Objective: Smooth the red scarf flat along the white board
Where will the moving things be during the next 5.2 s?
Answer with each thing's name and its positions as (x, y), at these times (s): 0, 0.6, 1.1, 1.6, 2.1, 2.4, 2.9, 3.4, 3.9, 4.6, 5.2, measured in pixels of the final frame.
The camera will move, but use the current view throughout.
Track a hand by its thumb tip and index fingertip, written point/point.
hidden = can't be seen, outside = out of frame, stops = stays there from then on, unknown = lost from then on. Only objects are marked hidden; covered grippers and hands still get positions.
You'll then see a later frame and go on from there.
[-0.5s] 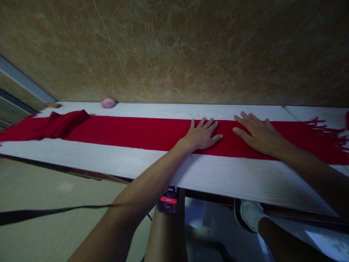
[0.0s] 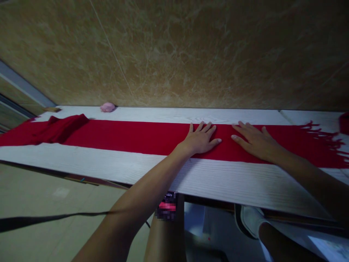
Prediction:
left hand: (222, 139)/(215, 126) (221, 139)/(216, 127) (211, 133)/(206, 123) (206, 128)/(203, 119) (207, 129)/(205, 122) (207, 129)/(205, 121) (206, 129)/(205, 121) (218, 135)/(218, 126) (219, 138)/(218, 127) unknown
right hand: (232, 135)/(231, 125) (224, 138)/(222, 127) (209, 139)/(208, 128) (207, 134)/(205, 124) (207, 136)/(204, 128) stops

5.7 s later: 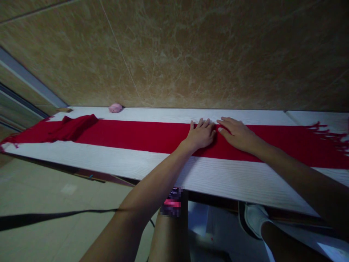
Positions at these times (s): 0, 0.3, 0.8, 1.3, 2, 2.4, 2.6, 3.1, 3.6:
right hand: (218, 129)/(214, 123) (215, 133)/(213, 124) (220, 133)/(217, 126) (224, 131)/(222, 123) (236, 131)/(235, 123) (245, 131)/(245, 123) (249, 131)/(249, 124) (269, 129)/(269, 122) (279, 136)/(276, 128)

